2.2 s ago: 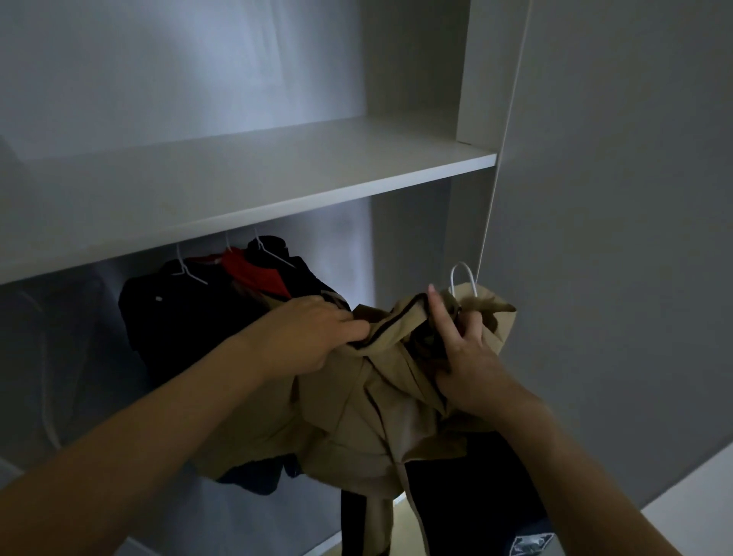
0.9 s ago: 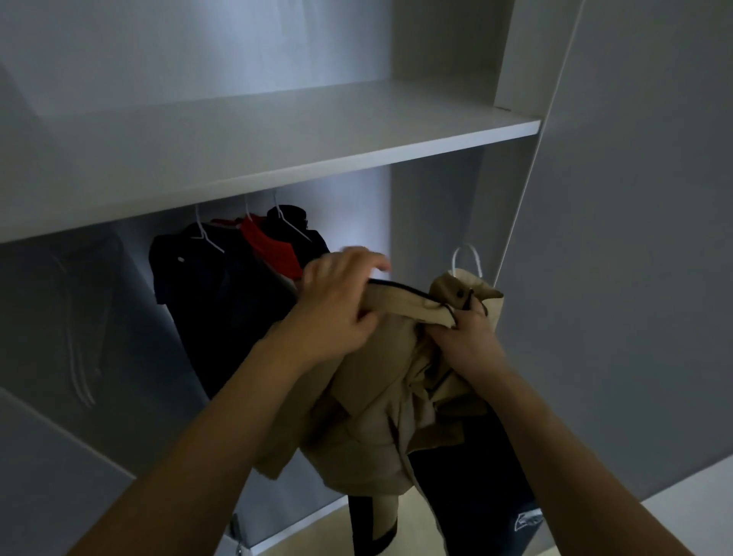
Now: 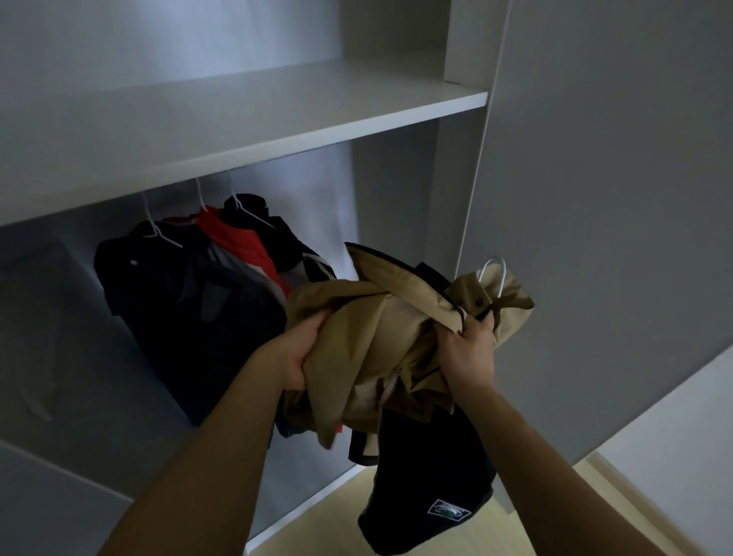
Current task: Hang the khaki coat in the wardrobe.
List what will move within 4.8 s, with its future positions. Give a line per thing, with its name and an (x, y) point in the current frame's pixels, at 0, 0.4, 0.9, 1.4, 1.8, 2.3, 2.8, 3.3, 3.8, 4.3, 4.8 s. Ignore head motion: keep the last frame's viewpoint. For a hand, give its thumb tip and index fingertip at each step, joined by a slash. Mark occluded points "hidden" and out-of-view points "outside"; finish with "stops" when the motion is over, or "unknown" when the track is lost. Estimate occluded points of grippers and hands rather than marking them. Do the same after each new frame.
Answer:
khaki and black coat: (395, 361) (399, 364) (404, 373) (413, 373) (410, 376) (418, 373) (415, 372) (409, 369) (432, 390) (430, 419) (414, 393)
white wire hanger: (491, 276) (497, 288) (510, 312) (525, 336) (526, 343) (539, 348) (531, 351) (518, 344) (512, 359) (509, 326) (460, 282)
left hand: (336, 305)/(348, 324) (336, 311)/(354, 332) (340, 330)/(333, 295) (354, 323)/(367, 323) (327, 310)/(336, 310) (324, 318)/(344, 317) (361, 292)/(352, 270) (362, 290)/(369, 284) (462, 287)/(437, 295) (412, 314)/(423, 324) (385, 297)/(410, 299)
right hand: (442, 310)/(435, 316) (445, 318)/(436, 330) (459, 336)/(451, 339) (476, 355)/(468, 350) (475, 361)/(465, 357) (486, 362)/(476, 351) (480, 360)/(472, 351) (467, 368)/(458, 356) (463, 376)/(458, 358) (448, 350)/(461, 326) (411, 329)/(408, 323)

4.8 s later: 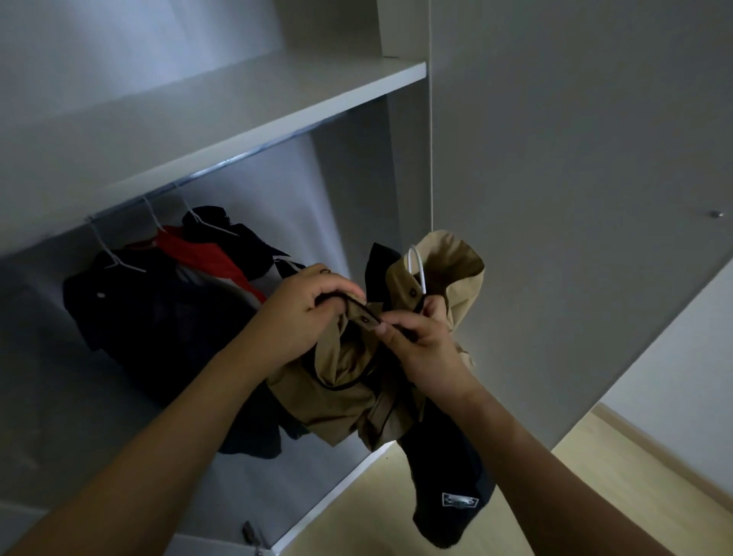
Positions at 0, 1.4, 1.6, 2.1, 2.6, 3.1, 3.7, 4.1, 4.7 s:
khaki and black coat: (384, 390) (412, 429) (409, 442) (404, 437) (407, 416) (403, 419) (393, 409) (395, 422) (401, 408)
white wire hanger: (416, 268) (402, 273) (395, 276) (390, 278) (404, 265) (389, 268) (395, 261) (390, 272) (407, 260)
left hand: (343, 296)/(367, 294) (370, 334)/(365, 335) (373, 340)/(372, 338) (373, 347)/(374, 343) (379, 344)/(379, 335) (368, 346)/(370, 338) (358, 336)/(362, 318) (369, 337)/(377, 328) (353, 343)/(355, 342)
right hand: (374, 324)/(369, 319) (391, 344)/(403, 364) (392, 355)/(397, 374) (393, 358)/(396, 373) (400, 336)/(399, 352) (386, 339)/(383, 352) (379, 328)/(372, 339) (386, 339)/(373, 349) (395, 321)/(386, 336)

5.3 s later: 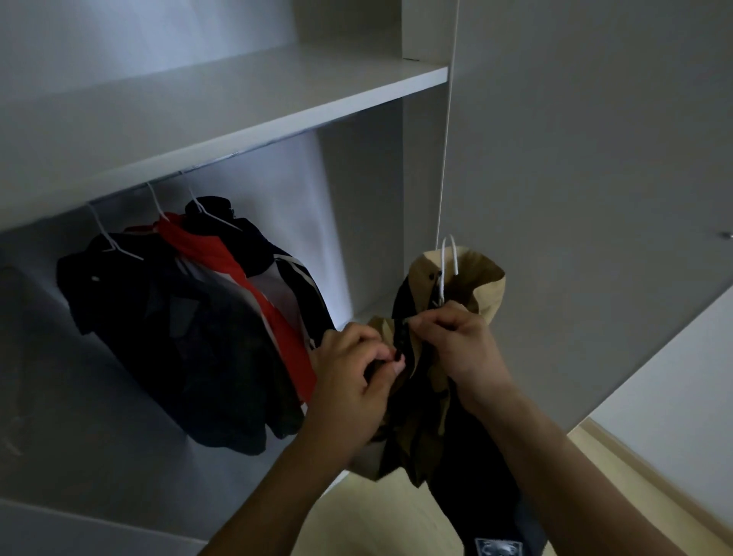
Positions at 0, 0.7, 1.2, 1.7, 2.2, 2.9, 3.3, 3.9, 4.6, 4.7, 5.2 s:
khaki and black coat: (426, 407) (421, 403) (419, 409) (423, 388) (422, 386) (413, 407) (410, 396) (396, 391) (367, 397) (364, 395) (349, 385)
white wire hanger: (447, 259) (434, 235) (417, 254) (451, 221) (433, 223) (407, 231) (427, 213) (416, 230) (377, 234) (372, 234) (348, 241)
left hand: (404, 359)/(396, 368) (384, 314)/(399, 306) (374, 328)/(388, 324) (373, 323)/(381, 331) (376, 324)/(368, 302) (383, 319)/(369, 326) (378, 353)/(365, 363) (342, 299)/(345, 318) (318, 282)/(337, 300) (318, 279)/(333, 299) (317, 267)/(341, 287)
right hand: (406, 314)/(403, 321) (406, 303)/(403, 311) (401, 332)/(395, 335) (409, 283)/(403, 285) (406, 294)/(394, 300) (388, 307)/(381, 322) (386, 284)/(377, 294) (383, 299)/(395, 322) (340, 320)/(358, 315) (341, 319)/(359, 312) (346, 306)/(342, 282)

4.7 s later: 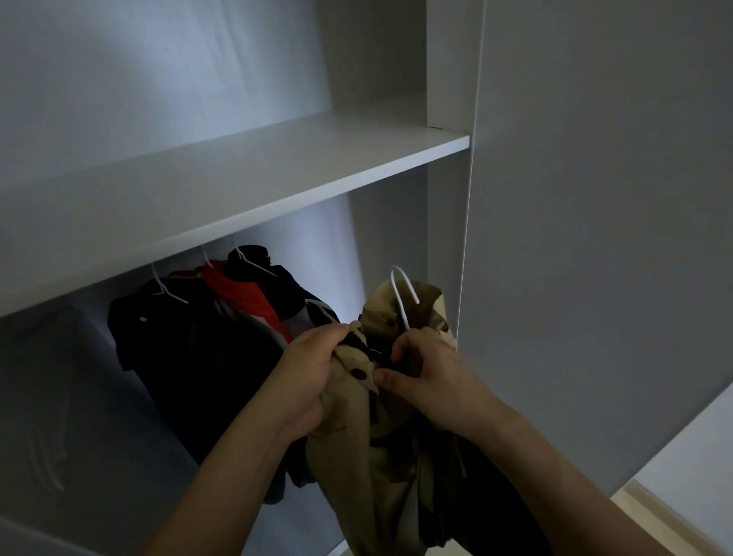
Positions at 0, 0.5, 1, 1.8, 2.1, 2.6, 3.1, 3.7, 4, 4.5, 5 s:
khaki and black coat: (395, 447) (380, 436) (380, 448) (376, 409) (389, 398) (402, 383) (394, 383) (405, 384) (400, 388) (386, 379) (397, 373)
white wire hanger: (402, 289) (381, 296) (368, 311) (360, 254) (347, 236) (362, 224) (399, 227) (395, 218) (386, 240) (414, 241) (382, 220)
left hand: (351, 329)/(366, 350) (351, 318)/(372, 337) (356, 344)/(365, 356) (312, 281)/(308, 289) (352, 359)/(346, 378) (365, 318)/(352, 324) (311, 302)/(312, 305) (375, 299)/(388, 294) (375, 306)/(376, 324) (285, 279)/(294, 284) (349, 326)/(359, 324)
right hand: (372, 370)/(390, 362) (377, 357)/(374, 334) (368, 365)/(359, 366) (361, 310)/(371, 332) (358, 285)/(357, 306) (369, 268)/(373, 294) (389, 276)/(392, 301) (394, 267)/(399, 296) (395, 285)/(396, 307) (396, 294)/(404, 315) (381, 263)/(391, 286)

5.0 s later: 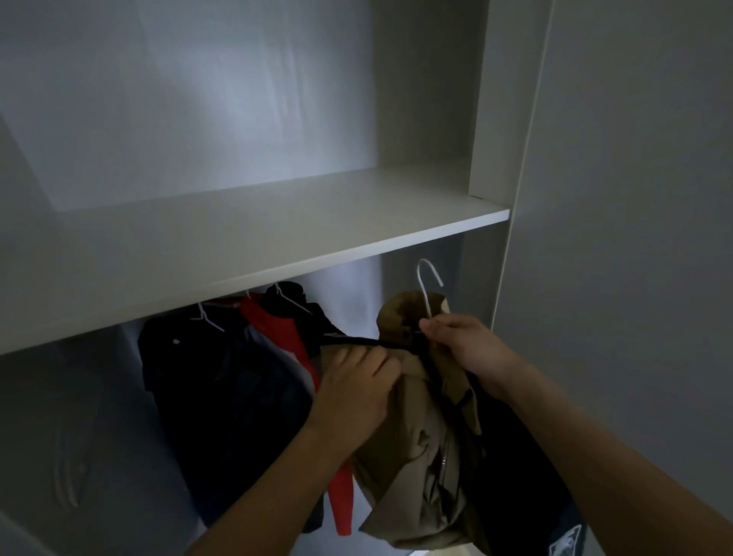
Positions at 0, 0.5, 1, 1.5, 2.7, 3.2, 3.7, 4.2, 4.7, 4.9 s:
khaki and black coat: (426, 436) (430, 417) (405, 411) (426, 429) (432, 441) (421, 445) (413, 452) (404, 463) (420, 472) (423, 474)
white wire hanger: (425, 282) (426, 246) (419, 258) (447, 269) (435, 261) (441, 261) (486, 267) (450, 283) (416, 300) (429, 295)
left hand: (382, 380)/(391, 379) (405, 339)/(381, 369) (329, 354)/(319, 351) (382, 337)/(382, 351) (416, 371)/(404, 384) (402, 358)/(392, 366) (339, 363)/(341, 373) (347, 365)/(357, 378) (384, 377)/(383, 373) (382, 382)/(376, 383)
right hand: (420, 322)/(428, 346) (411, 287)/(420, 314) (404, 310)/(419, 337) (426, 332)/(435, 356) (420, 323)/(426, 341) (416, 313)/(434, 343) (447, 347)/(457, 337) (417, 338)/(419, 352) (405, 370)/(407, 382) (419, 367)/(420, 378)

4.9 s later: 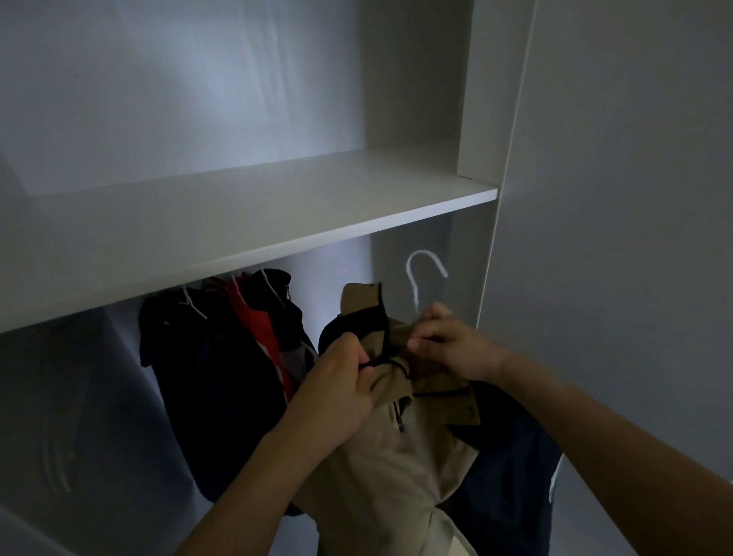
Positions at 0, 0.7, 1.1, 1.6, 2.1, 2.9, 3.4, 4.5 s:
khaki and black coat: (412, 447) (431, 434) (432, 423) (439, 432) (457, 428) (397, 427) (395, 367) (379, 371)
white wire hanger: (418, 274) (442, 258) (423, 253) (433, 272) (455, 268) (362, 280) (333, 270) (322, 266)
left hand: (371, 360)/(365, 361) (389, 387)/(373, 409) (403, 363)/(382, 385) (397, 377)/(377, 388) (374, 354)/(368, 359) (378, 418)/(382, 428) (370, 347)/(376, 347) (359, 317)/(337, 315)
right hand: (408, 346)/(409, 356) (427, 324)/(429, 330) (424, 303)/(423, 313) (442, 290)/(445, 307) (445, 290)/(454, 313) (368, 296)/(367, 305) (359, 281)/(351, 279) (399, 309)/(394, 288)

